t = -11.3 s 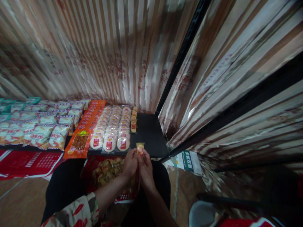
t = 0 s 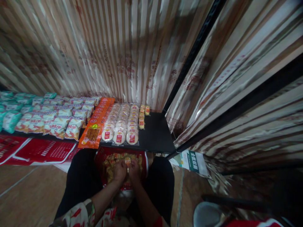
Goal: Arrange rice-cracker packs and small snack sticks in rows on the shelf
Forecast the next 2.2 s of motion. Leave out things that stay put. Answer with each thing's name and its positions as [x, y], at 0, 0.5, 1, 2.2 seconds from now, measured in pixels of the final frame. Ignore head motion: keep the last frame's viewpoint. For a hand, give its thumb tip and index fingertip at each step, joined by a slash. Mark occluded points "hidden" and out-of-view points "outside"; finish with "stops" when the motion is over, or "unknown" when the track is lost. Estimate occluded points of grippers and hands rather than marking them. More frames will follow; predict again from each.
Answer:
small yellow snack pack: [127, 164] [133, 162] [137, 162] [147, 150]
left hand: [123, 164]/[126, 163] [129, 162]/[130, 161] [133, 161]/[135, 161] [142, 151]/[144, 148]

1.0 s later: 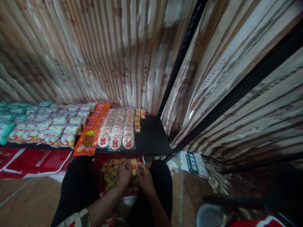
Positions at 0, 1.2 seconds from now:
small yellow snack pack: [134, 166] [143, 154]
left hand: [129, 165]/[132, 165] [138, 155]/[140, 152]
right hand: [136, 168]/[135, 164] [145, 158]/[144, 152]

